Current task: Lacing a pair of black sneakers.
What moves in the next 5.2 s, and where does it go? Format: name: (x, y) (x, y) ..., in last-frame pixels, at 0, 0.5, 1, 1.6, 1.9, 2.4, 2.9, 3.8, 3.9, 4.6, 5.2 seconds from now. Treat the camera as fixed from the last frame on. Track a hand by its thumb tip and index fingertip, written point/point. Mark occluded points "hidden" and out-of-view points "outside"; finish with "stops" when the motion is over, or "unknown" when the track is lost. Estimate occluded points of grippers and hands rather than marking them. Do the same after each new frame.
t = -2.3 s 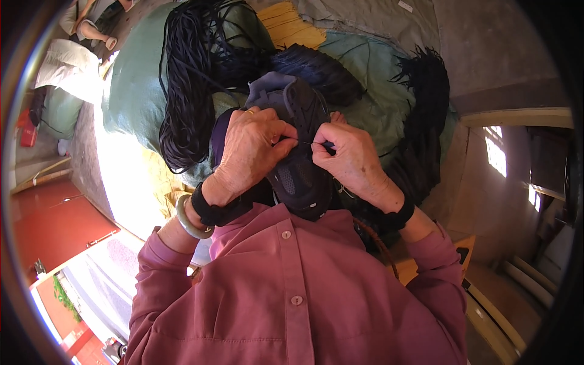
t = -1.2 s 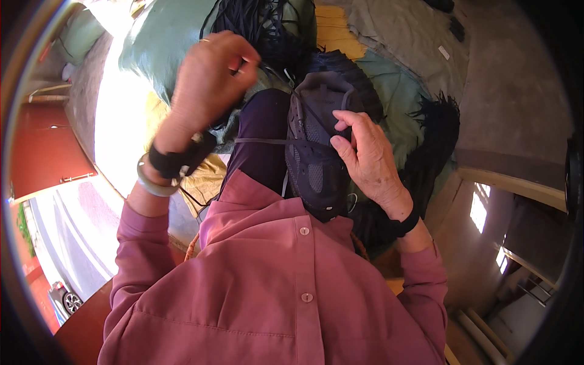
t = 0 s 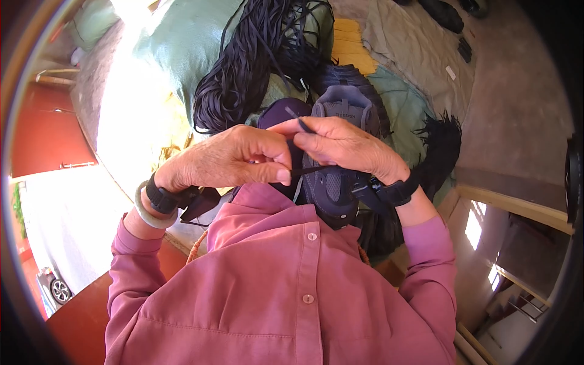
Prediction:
flat black shoelace: (308, 169) (294, 155) (297, 158) (319, 154) (317, 158) (331, 151) stops
left hand: (285, 180)/(275, 178) (241, 182)/(241, 178) (228, 181)/(229, 175) (302, 161)/(300, 160) (279, 167)/(279, 157) (324, 156)/(320, 152) (316, 161)/(312, 165) (314, 151)/(308, 141) (315, 152)/(312, 139) (314, 164)/(319, 147) (315, 163)/(318, 148)
right hand: (293, 139)/(275, 139) (345, 137)/(322, 128) (343, 150)/(328, 139) (344, 150)/(337, 140) (345, 151)/(340, 140) (338, 145)/(336, 134) (343, 156)/(339, 148) (339, 162)/(335, 154) (339, 161)/(334, 154) (336, 153)/(333, 146) (331, 158)/(332, 149)

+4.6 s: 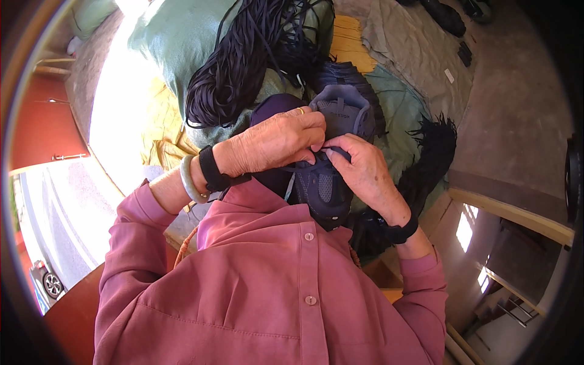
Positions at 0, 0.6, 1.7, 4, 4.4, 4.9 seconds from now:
flat black shoelace: (328, 152) (325, 154) (346, 118) (314, 104) (336, 107) (336, 128)
left hand: (309, 164)/(315, 147) (310, 163)/(314, 148) (348, 133)/(344, 136) (333, 35)/(344, 45) (322, 83)/(330, 92) (101, 39)/(105, 41)
right hand: (332, 154)/(328, 146) (326, 159)/(328, 150) (348, 109)/(349, 100) (319, 171)/(325, 158) (333, 140)/(332, 126) (402, 120)/(393, 117)

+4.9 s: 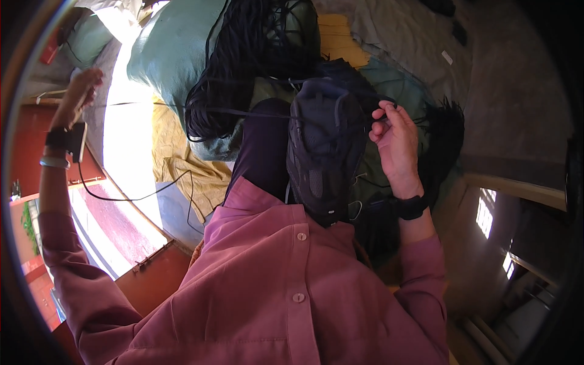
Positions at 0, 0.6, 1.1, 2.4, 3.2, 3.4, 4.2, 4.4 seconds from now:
flat black shoelace: (321, 123) (319, 146) (322, 149) (318, 149) (322, 147) (323, 147) (312, 139) (313, 139)
left hand: (90, 75)/(95, 77) (294, 166)/(296, 155) (300, 161)/(301, 153) (305, 154)/(295, 164) (306, 154)/(295, 164) (307, 154)/(296, 164) (280, 133)/(278, 118) (280, 126)/(276, 126)
right hand: (386, 104)/(377, 102) (354, 146)/(355, 139) (353, 158)/(351, 149) (342, 163)/(342, 156) (340, 154)/(346, 158) (338, 156)/(338, 159) (336, 158)/(344, 150) (333, 159)/(340, 152)

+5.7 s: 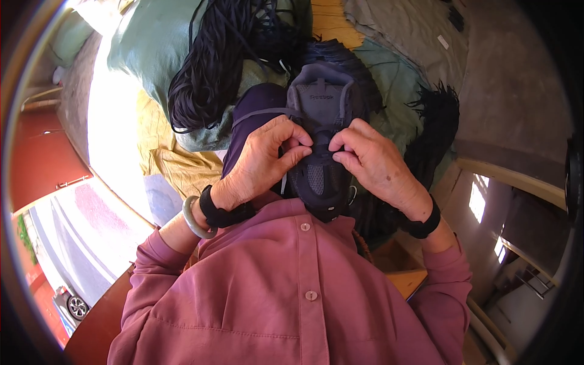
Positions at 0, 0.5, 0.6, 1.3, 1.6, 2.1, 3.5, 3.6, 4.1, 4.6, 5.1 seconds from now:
flat black shoelace: (319, 141) (313, 147) (316, 143) (317, 126) (316, 131) (322, 130) (322, 135) (322, 135) (325, 137) (351, 147) (352, 146)
left hand: (306, 154)/(305, 143) (306, 154)/(306, 143) (304, 154)/(306, 143) (266, 120)/(265, 104) (299, 155)/(295, 141) (305, 152)/(296, 139) (249, 140)/(247, 144) (237, 142)/(235, 147) (220, 138)/(220, 135) (289, 116)/(299, 109) (321, 127)/(331, 121)
right hand: (339, 154)/(340, 148) (326, 159)/(320, 149) (328, 158)/(321, 144) (364, 133)/(367, 122) (335, 133)/(340, 125) (352, 123)/(356, 120) (403, 108)/(398, 97) (415, 108)/(409, 97) (464, 123)/(461, 119) (481, 162)/(480, 164) (465, 153)/(461, 157)

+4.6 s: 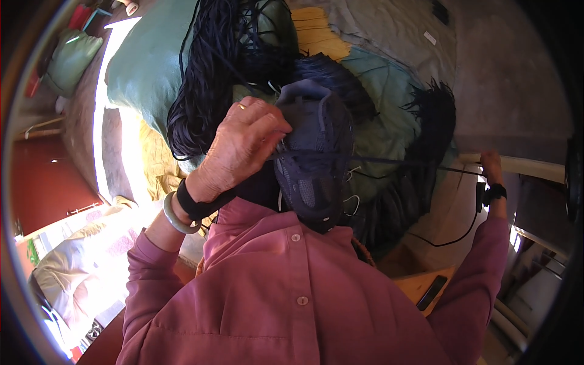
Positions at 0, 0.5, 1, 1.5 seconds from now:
flat black shoelace: (351, 158) (350, 157) (333, 152) (332, 150)
left hand: (276, 136)/(284, 129) (308, 143)/(315, 137) (305, 146)/(309, 136) (307, 148)/(308, 140)
right hand: (483, 156)/(482, 157) (464, 149)/(460, 153) (352, 149)/(343, 143) (340, 151)/(340, 148)

